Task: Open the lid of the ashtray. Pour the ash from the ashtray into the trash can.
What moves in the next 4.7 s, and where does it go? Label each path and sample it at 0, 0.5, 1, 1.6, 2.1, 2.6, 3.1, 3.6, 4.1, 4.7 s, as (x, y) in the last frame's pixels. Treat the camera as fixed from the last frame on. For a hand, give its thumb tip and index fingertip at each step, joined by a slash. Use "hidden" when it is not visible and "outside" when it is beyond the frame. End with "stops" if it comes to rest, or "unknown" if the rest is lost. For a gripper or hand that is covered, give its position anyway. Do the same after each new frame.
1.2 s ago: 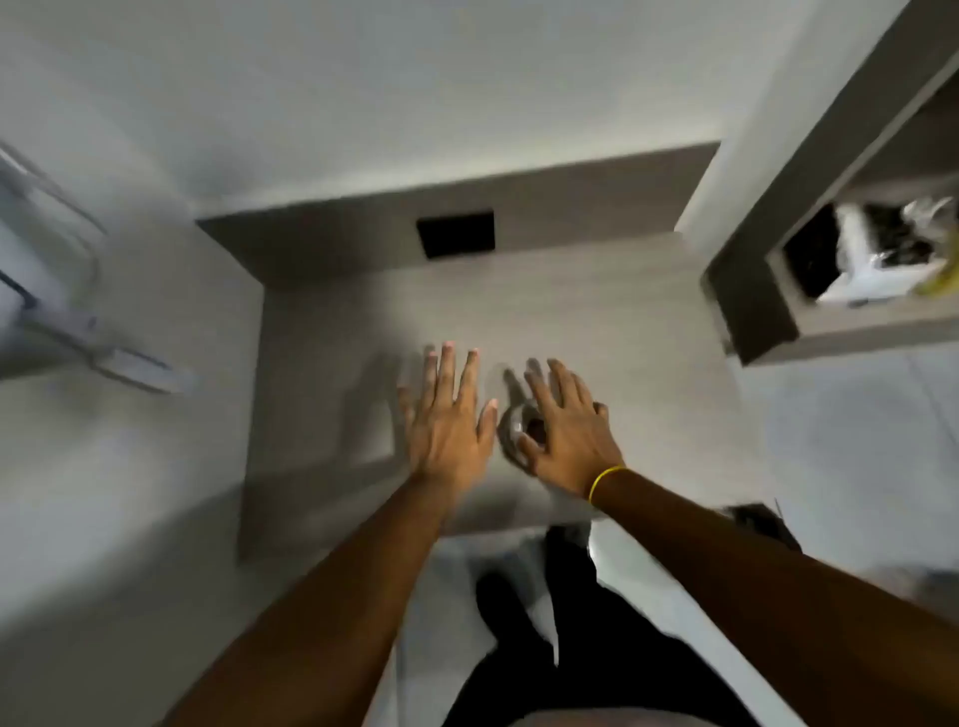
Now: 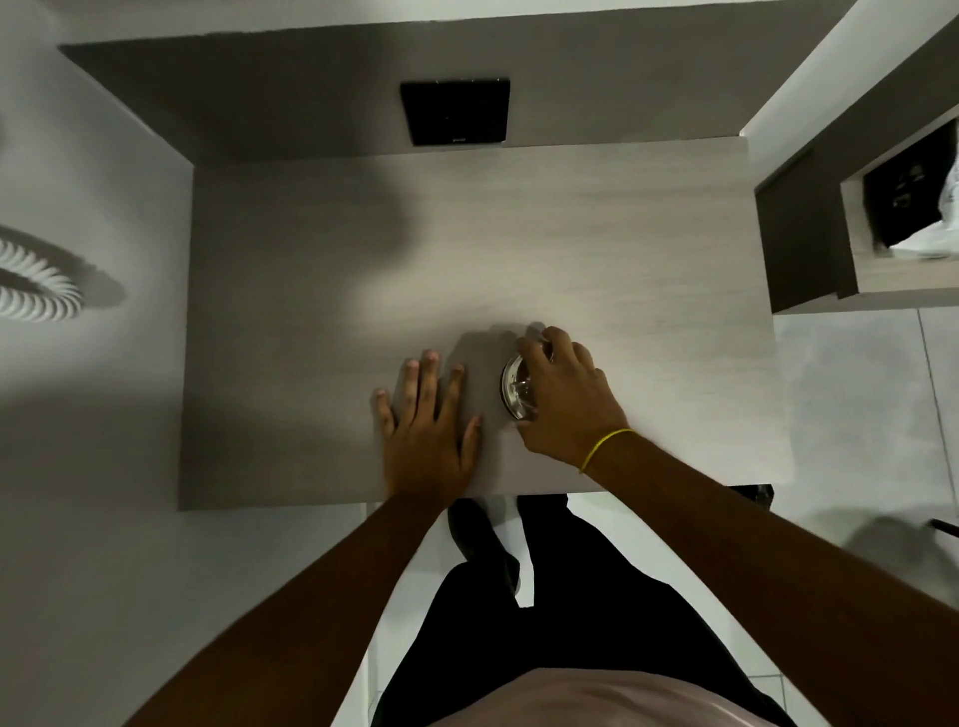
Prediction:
metal ring-shaped ashtray lid: (530, 385) (639, 360) (634, 356) (649, 363) stops
round metal ashtray bowl: (527, 391) (527, 391) (527, 391) (571, 360) (897, 477) (785, 496) (738, 491) (738, 494) (735, 486) (730, 493)
left hand: (473, 414)/(449, 362) (470, 415)/(449, 365) (469, 416)/(449, 365) (467, 417)/(446, 371) (487, 408)/(463, 363) (722, 587)/(749, 563) (707, 484)/(728, 456) (696, 487)/(725, 459) stops
right hand: (520, 432)/(522, 346) (618, 405)/(634, 320) (605, 387)/(624, 318) (603, 357)/(593, 336) (910, 513)/(930, 485) (776, 508)/(805, 495) (736, 499)/(747, 475) (740, 503)/(741, 466) (738, 499)/(732, 470) (734, 507)/(733, 473)

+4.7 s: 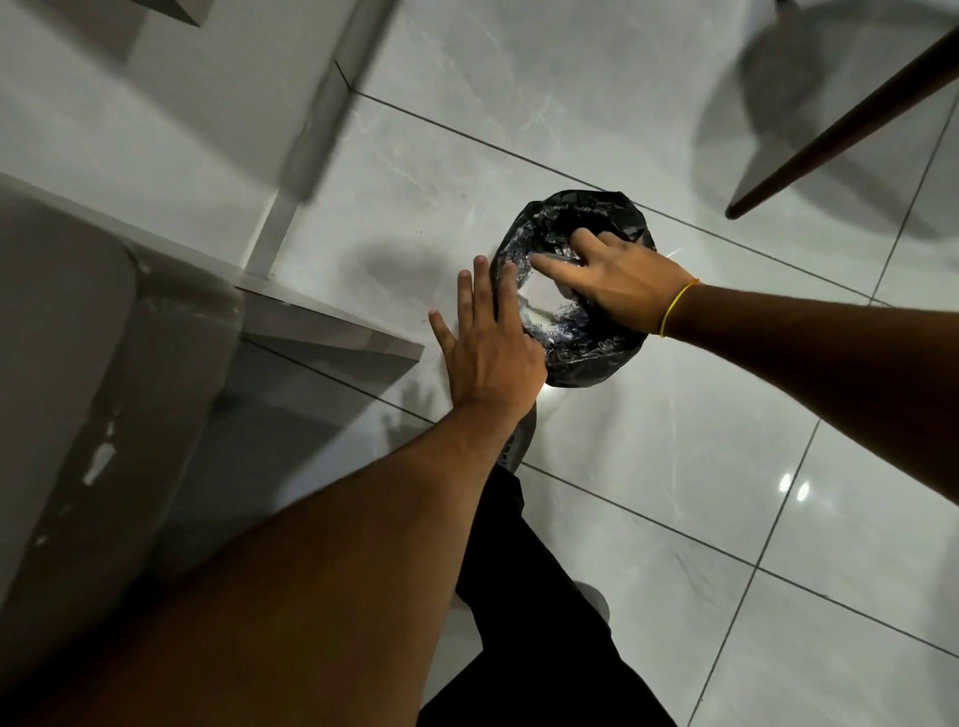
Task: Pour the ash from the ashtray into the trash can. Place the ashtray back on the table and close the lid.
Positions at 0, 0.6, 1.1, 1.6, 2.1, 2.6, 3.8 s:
round metal ashtray bowl: (560, 279) (569, 263) outside hidden hidden hidden hidden
right hand: (598, 276)/(537, 251) (576, 283)/(574, 223) (811, 62)/outside unknown

